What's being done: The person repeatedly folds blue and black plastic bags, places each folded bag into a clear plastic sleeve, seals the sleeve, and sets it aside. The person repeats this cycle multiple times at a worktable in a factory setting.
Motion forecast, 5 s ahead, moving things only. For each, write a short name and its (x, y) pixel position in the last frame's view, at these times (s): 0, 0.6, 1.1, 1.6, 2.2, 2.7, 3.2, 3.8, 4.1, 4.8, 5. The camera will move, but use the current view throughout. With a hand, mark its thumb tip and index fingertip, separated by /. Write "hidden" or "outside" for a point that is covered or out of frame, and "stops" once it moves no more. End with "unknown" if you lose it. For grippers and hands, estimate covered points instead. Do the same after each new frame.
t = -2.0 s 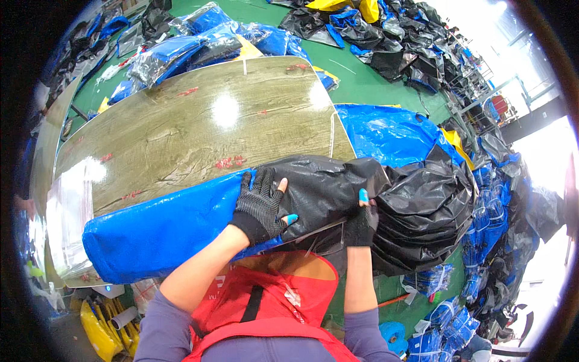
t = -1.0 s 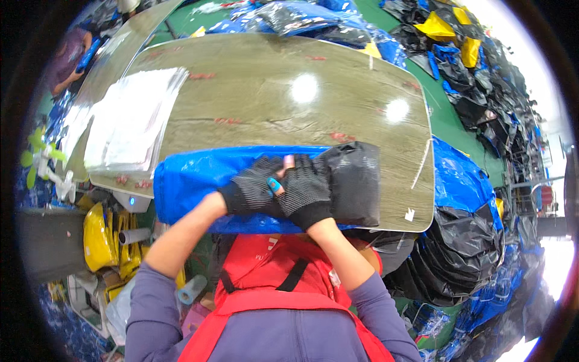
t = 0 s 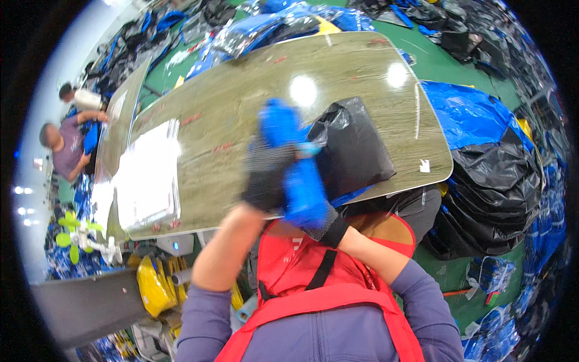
blue and black plastic bag: (321, 158) (334, 157) (333, 158) (357, 130) (334, 151) (325, 161) (343, 149) (343, 185) (336, 186) (342, 190) (337, 193)
clear plastic sleeve: (149, 176) (149, 176) (149, 176) (149, 176) (153, 176) (152, 176) (227, 157) (226, 151) (226, 155) (229, 155) (223, 160)
left hand: (304, 144)/(294, 129) (373, 148)/(371, 123) (320, 126)/(318, 110) (306, 165)/(310, 145) (164, 168)/(164, 168) (164, 162)/(163, 162) (244, 165)/(241, 164) (271, 152)/(287, 144) (324, 186)/(322, 148) (261, 171)/(258, 166) (258, 163)/(257, 162)
right hand: (294, 218)/(285, 206) (332, 227)/(325, 215) (341, 185)/(353, 142) (394, 157)/(390, 140) (363, 139)/(364, 145) (357, 147)/(353, 148) (380, 144)/(374, 145) (378, 174)/(372, 166) (375, 173)/(374, 164) (379, 175)/(373, 166) (364, 175)/(364, 167)

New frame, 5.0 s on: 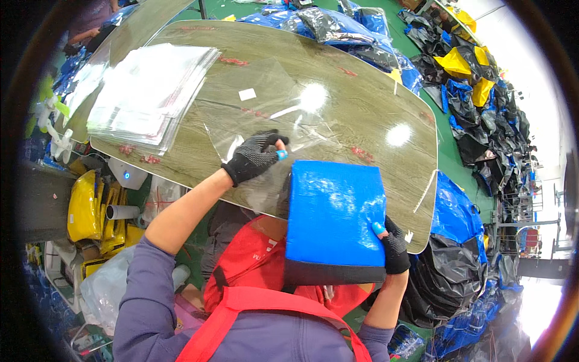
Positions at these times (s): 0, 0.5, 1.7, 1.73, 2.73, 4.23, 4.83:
blue and black plastic bag: (336, 222) (279, 234) (280, 239) (283, 240) (295, 250) (298, 249) (293, 253)
clear plastic sleeve: (262, 131) (287, 143) (315, 171) (316, 176) (326, 211) (326, 216) (318, 228)
left hand: (284, 153)/(281, 150) (268, 194)/(274, 190) (253, 201)/(252, 192) (256, 207)/(253, 198) (274, 227)/(270, 220) (244, 249)/(252, 237) (246, 242)/(255, 216)
right hand: (371, 221)/(368, 212) (327, 184)/(317, 186) (321, 248)/(319, 247) (327, 248)/(324, 245) (325, 261)/(325, 247) (318, 287)/(315, 275) (306, 308)/(306, 287)

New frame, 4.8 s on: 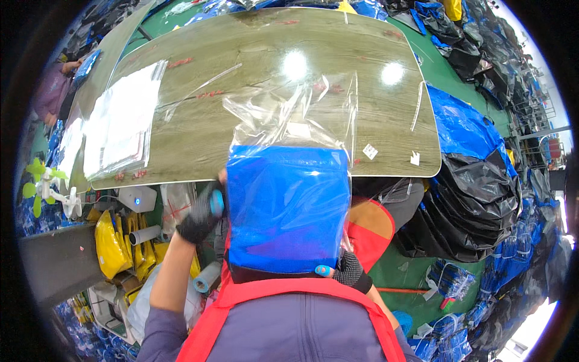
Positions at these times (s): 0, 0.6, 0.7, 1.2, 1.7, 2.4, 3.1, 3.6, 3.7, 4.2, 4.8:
blue and black plastic bag: (287, 210) (294, 207) (282, 211) (300, 211) (279, 208) (264, 175) (266, 210) (280, 167) (271, 182) (253, 189) (262, 184)
clear plastic sleeve: (289, 172) (298, 182) (283, 179) (302, 192) (279, 206) (265, 199) (266, 205) (287, 138) (267, 164) (248, 166) (259, 161)
left hand: (232, 212)/(240, 186) (237, 228)/(244, 206) (234, 208)/(241, 192) (257, 207)/(256, 196) (245, 254)/(248, 210) (232, 154)/(224, 139) (216, 108)/(220, 128) (247, 61)/(229, 27) (215, 128)/(225, 108) (224, 150)/(228, 144) (195, 106)/(212, 98)
right hand: (318, 266)/(317, 243) (317, 269)/(320, 235) (316, 268)/(313, 233) (327, 231)/(328, 211) (320, 236)/(319, 211) (323, 172)/(323, 137) (336, 125)/(332, 132) (283, 51)/(248, 57) (258, 71)/(244, 78) (302, 124)/(300, 122) (325, 92)/(325, 85)

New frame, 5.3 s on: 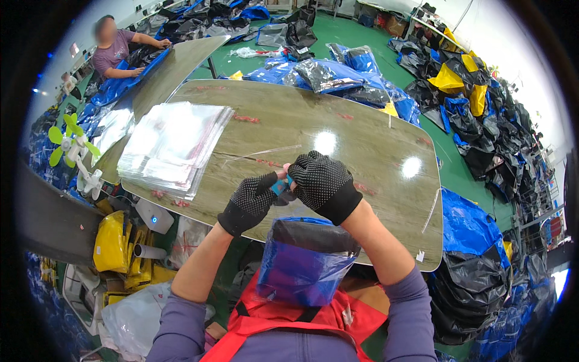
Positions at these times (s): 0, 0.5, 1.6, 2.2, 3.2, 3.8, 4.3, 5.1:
blue and black plastic bag: (306, 261) (303, 257) (295, 246) (297, 259) (396, 80) stops
clear plastic sleeve: (306, 246) (305, 239) (296, 241) (298, 257) (396, 80) stops
thin clear adhesive backing strip: hidden (385, 92) (397, 182) stops
left hand: (276, 189)/(285, 174) (265, 179)/(275, 174) (232, 183)/(243, 185) (260, 236)/(251, 214) (345, 203)/(356, 189) (355, 229)/(360, 212) (354, 221)/(360, 209) (350, 245)/(361, 233)
right hand: (295, 186)/(293, 172) (392, 126)/(386, 126) (359, 197)/(346, 191) (318, 248)/(335, 222) (322, 254)/(364, 178) (329, 257)/(369, 198) (396, 272)/(364, 204) (367, 228)/(372, 215)

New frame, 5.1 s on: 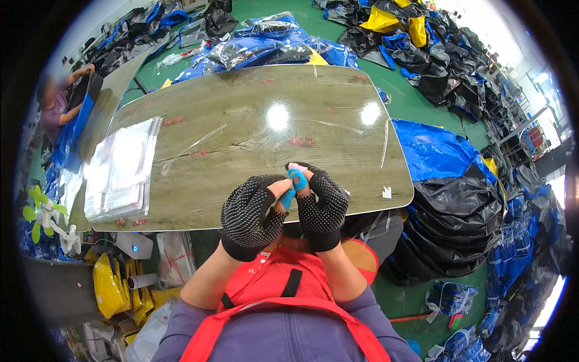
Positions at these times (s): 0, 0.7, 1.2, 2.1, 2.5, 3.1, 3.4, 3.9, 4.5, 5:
blue and black plastic bag: (443, 179) (443, 179) (455, 184) (306, 178) (291, 193) (275, 179) (291, 164) stops
left hand: (282, 203)/(286, 186) (287, 205)/(290, 190) (247, 123)/(231, 117) (147, 108)/(162, 111) (168, 168)/(171, 169) (151, 179)/(144, 183) (214, 155)/(216, 141) (325, 189)/(339, 168) (327, 191)/(333, 163) (326, 178)/(331, 162)
right hand: (294, 179)/(294, 164) (299, 197)/(304, 176) (415, 193)/(420, 187) (375, 182)/(389, 178) (364, 168)/(372, 173) (409, 174)/(407, 176) (389, 159)/(390, 161) (344, 176)/(346, 159) (327, 180)/(330, 168) (340, 157)/(336, 137)

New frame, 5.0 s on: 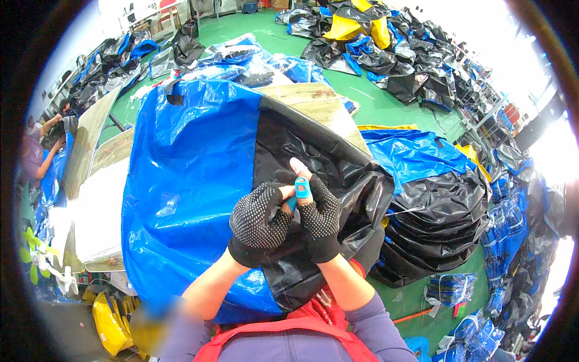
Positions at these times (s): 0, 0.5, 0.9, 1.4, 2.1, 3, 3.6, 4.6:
blue and black plastic bag: (249, 192) (249, 192) (249, 192) (241, 200) (219, 213) (191, 170) (247, 200) (241, 190)
left hand: (291, 204)/(293, 188) (299, 225)/(296, 207) (208, 194)/(203, 174) (132, 210)/(130, 209) (178, 324)/(178, 322) (285, 288)/(284, 270) (277, 191)/(282, 161) (141, 142)/(156, 147)
right hand: (300, 183)/(295, 162) (307, 194)/(290, 166) (349, 184)/(371, 168) (375, 170)/(372, 168) (310, 126)/(326, 103) (312, 112)/(314, 101) (348, 218)/(355, 198) (346, 166)/(352, 142)

